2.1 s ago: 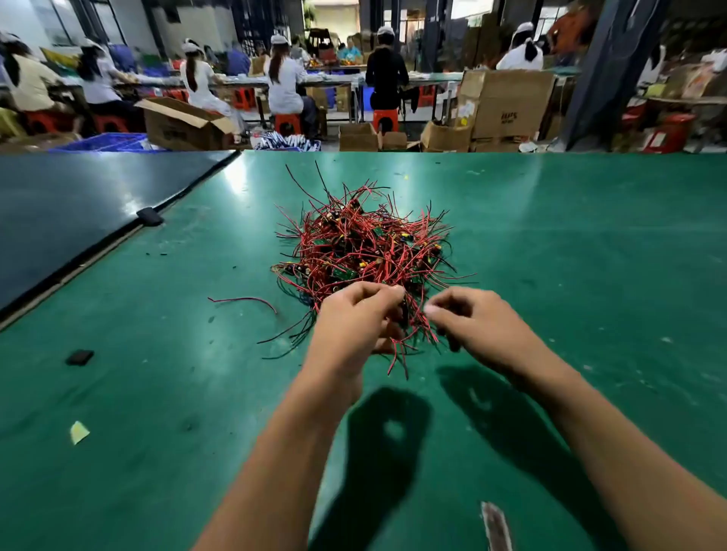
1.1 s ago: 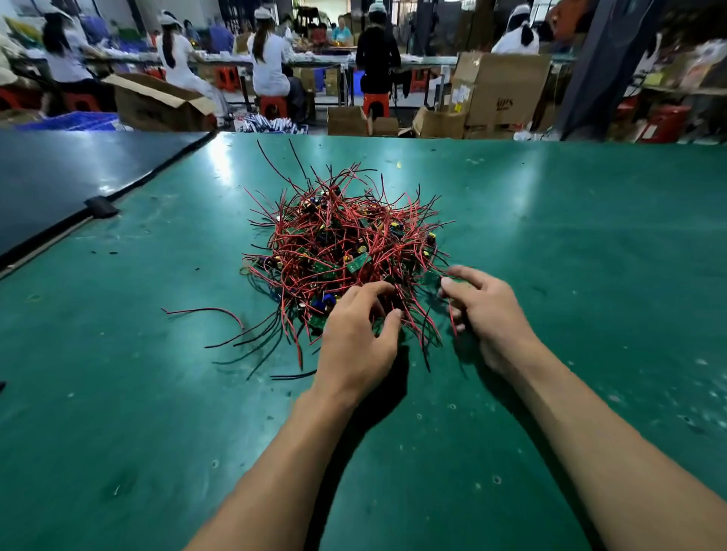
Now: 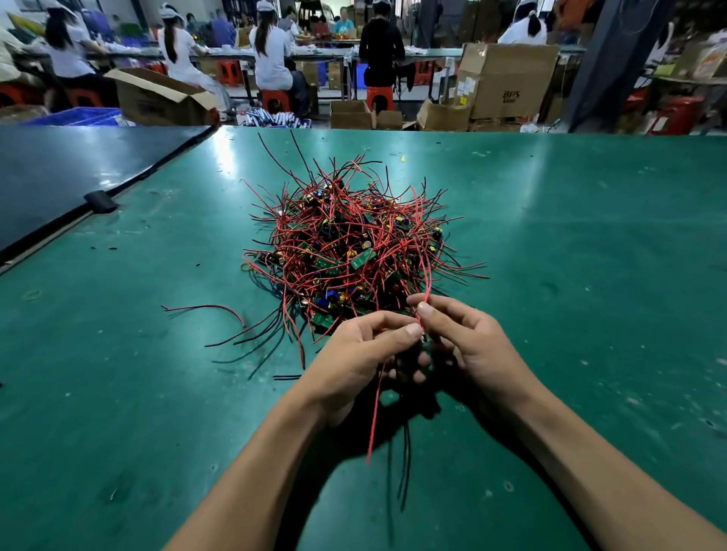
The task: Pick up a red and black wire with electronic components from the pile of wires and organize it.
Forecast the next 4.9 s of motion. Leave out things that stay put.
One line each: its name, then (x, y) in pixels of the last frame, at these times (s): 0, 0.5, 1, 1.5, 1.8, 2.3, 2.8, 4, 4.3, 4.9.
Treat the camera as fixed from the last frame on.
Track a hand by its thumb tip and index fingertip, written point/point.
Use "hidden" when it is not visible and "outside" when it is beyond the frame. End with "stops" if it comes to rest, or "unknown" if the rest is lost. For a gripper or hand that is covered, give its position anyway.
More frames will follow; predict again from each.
red and black wire with small circuit board: (407, 347) (423, 359) (423, 356) (415, 351) (414, 352) (411, 350) (406, 356) (417, 360) (403, 342) (410, 293)
left hand: (420, 330)/(426, 330) (429, 331)/(437, 342) (434, 327)/(441, 336) (429, 322)/(439, 327) (426, 321)/(435, 332) (424, 320)/(430, 331) (423, 324)/(432, 335) (435, 333)/(443, 347) (418, 310)/(429, 319) (380, 277)/(380, 282)
right hand: (415, 310)/(404, 306) (424, 311)/(427, 324) (455, 284)/(456, 302) (426, 302)/(429, 318) (433, 299)/(433, 307) (481, 281)/(465, 296) (480, 277)/(455, 294) (489, 277)/(474, 292) (486, 270)/(449, 288) (424, 306)/(410, 310)

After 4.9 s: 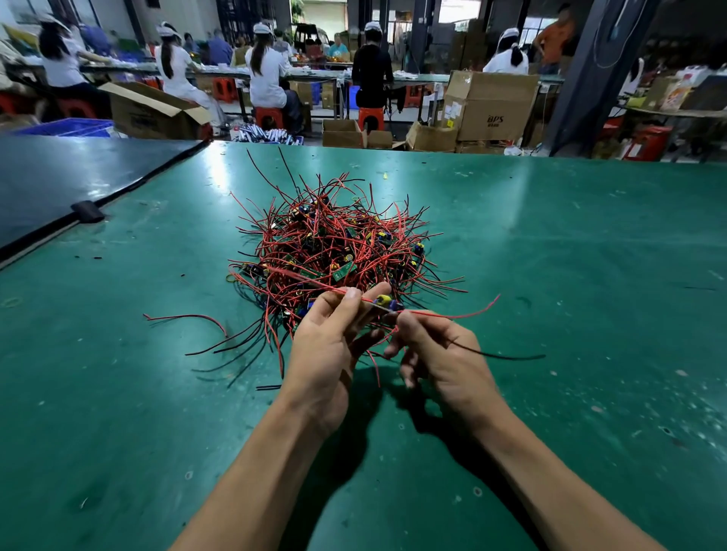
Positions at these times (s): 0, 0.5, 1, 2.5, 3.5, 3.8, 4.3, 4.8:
red and black wire with small circuit board: (386, 304) (440, 317) (454, 340) (407, 372) (405, 375) (398, 373) stops
left hand: (358, 290)/(358, 294) (403, 362)/(413, 320) (413, 370)/(436, 349) (413, 348)/(415, 356) (414, 347)/(418, 358) (413, 345)/(415, 361) (419, 353)/(420, 364) (414, 347)/(417, 362)
right hand: (397, 317)/(386, 321) (453, 296)/(437, 299) (456, 298)/(444, 317) (404, 317)/(388, 330) (410, 318)/(405, 336) (419, 306)/(428, 325) (465, 294)/(460, 304) (427, 306)/(416, 324)

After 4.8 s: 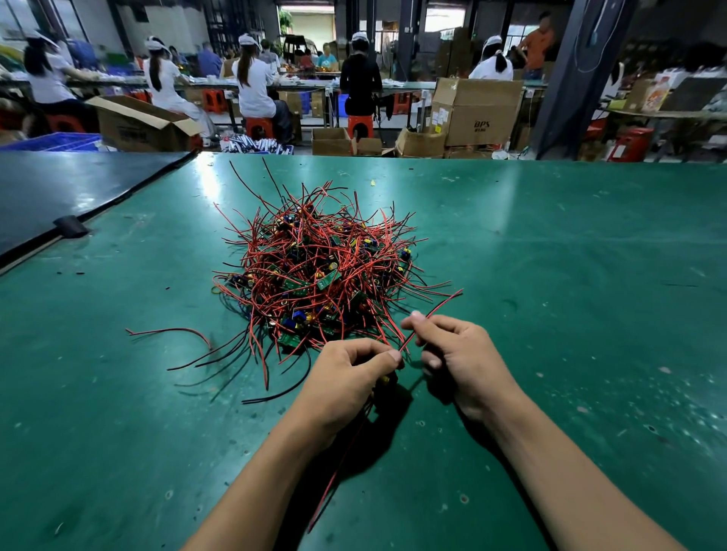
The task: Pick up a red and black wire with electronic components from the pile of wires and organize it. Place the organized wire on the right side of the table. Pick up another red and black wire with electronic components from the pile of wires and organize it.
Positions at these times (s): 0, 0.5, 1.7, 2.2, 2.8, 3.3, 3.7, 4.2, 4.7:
red and black wire with small circuit board: (386, 377) (394, 392) (549, 333) stops
red and black wire with small circuit board: hidden hidden hidden hidden hidden hidden (411, 261) (469, 260) (396, 336)
left hand: (399, 354)/(402, 368) (411, 368)/(411, 379) (357, 358)/(371, 339) (366, 351)/(372, 339) (354, 353)/(371, 345) (354, 352)/(371, 342) (356, 351)/(371, 338) (365, 336)/(373, 330) (391, 327)/(403, 342)
right hand: (411, 312)/(401, 330) (456, 291)/(451, 314) (419, 347)/(421, 340) (454, 335)/(460, 325) (368, 322)/(370, 290) (379, 308)/(385, 294) (412, 252)/(408, 242) (480, 256)/(460, 253) (407, 317)/(389, 323)

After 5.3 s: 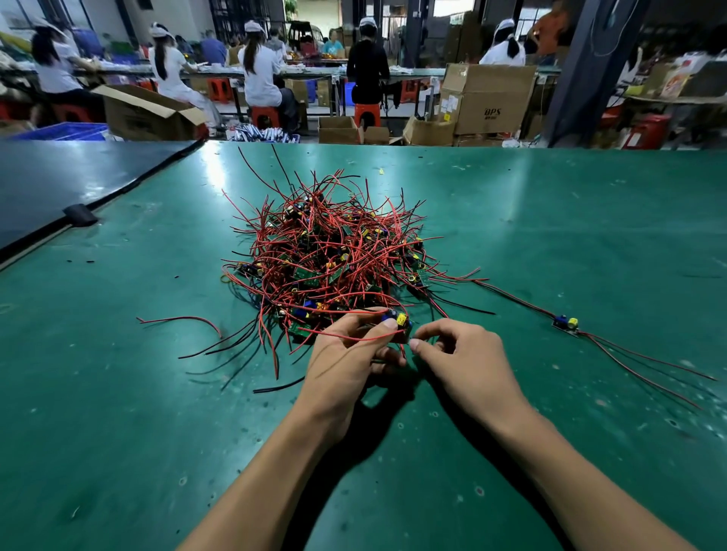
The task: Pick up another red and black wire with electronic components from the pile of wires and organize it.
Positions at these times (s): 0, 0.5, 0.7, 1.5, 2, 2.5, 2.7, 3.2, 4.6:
red and black wire with small circuit board: (395, 319) (400, 329) (397, 328) (410, 346) (406, 363) (403, 367) (398, 371) (395, 376) (398, 369)
left hand: (399, 323)/(398, 315) (401, 337)/(396, 332) (399, 335)/(391, 329) (412, 327)/(417, 336) (418, 343)/(420, 348) (410, 343)/(407, 352) (409, 343)/(408, 348) (411, 350)/(410, 354) (412, 335)/(414, 346)
right hand: (412, 338)/(414, 341) (390, 357)/(389, 313) (395, 352)/(400, 324) (413, 318)/(410, 314) (411, 310)/(407, 323) (407, 310)/(396, 330) (415, 302)/(403, 322) (451, 282)/(427, 298) (458, 283)/(431, 302)

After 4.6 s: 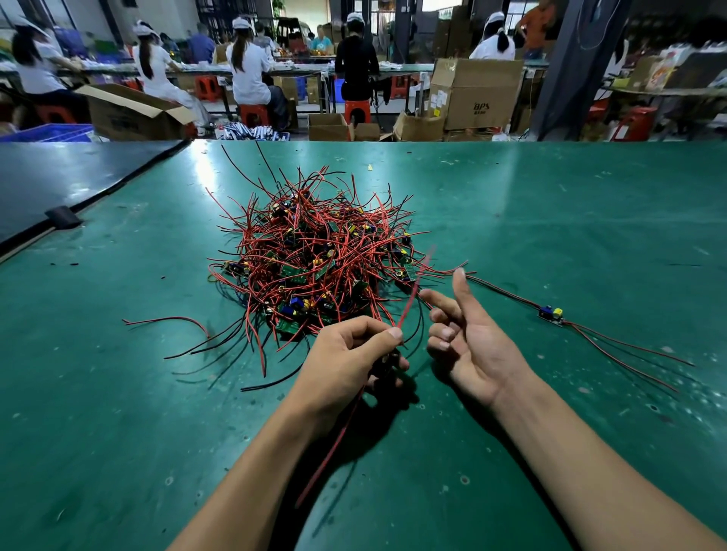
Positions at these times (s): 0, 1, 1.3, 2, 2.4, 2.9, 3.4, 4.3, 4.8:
red and black wire with small circuit board: (384, 364) (376, 315) (400, 296) (406, 355) (396, 369) (386, 387) (387, 391) (386, 392) (389, 374)
left hand: (397, 329)/(399, 340) (362, 292)/(368, 292) (386, 317)/(385, 285) (398, 342)/(409, 337) (400, 342)/(404, 351) (411, 359)/(406, 368) (413, 356)/(411, 370) (414, 374)/(410, 387) (399, 325)/(412, 343)
right hand: (443, 277)/(417, 297) (373, 330)/(385, 342) (418, 283)/(413, 297) (397, 311)/(392, 324) (389, 317)/(386, 332) (407, 306)/(419, 325) (428, 282)/(415, 305) (446, 278)/(439, 305) (474, 257)/(435, 290)

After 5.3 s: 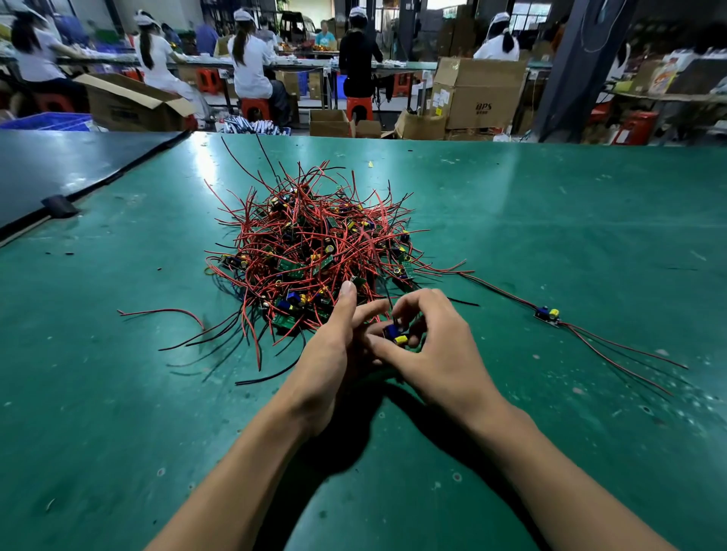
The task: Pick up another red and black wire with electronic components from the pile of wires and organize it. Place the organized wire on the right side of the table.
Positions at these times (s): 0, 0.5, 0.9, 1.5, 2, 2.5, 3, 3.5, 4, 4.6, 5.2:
red and black wire with small circuit board: (395, 335) (510, 309) (506, 314) (536, 317) (565, 321) stops
red and black wire with small circuit board: hidden hidden hidden hidden hidden (413, 270) (480, 261) (394, 318) (388, 309) (391, 328) (410, 318)
left hand: (352, 287)/(395, 302) (369, 302)/(399, 324) (373, 307)/(401, 329) (373, 308)/(401, 330) (368, 305)/(396, 329) (377, 315)/(390, 329) (375, 316)/(384, 326) (388, 316)/(403, 319) (391, 323)/(389, 310) (382, 310)/(399, 312) (354, 288)/(395, 307)
right hand: (367, 338)/(393, 320) (483, 296)/(485, 293) (496, 309)/(497, 290) (480, 304)/(476, 296) (480, 304)/(479, 298) (396, 267)/(412, 261) (485, 260)/(480, 247) (394, 316)/(386, 305) (402, 321)/(387, 309) (395, 322)/(386, 324) (416, 308)/(407, 316)

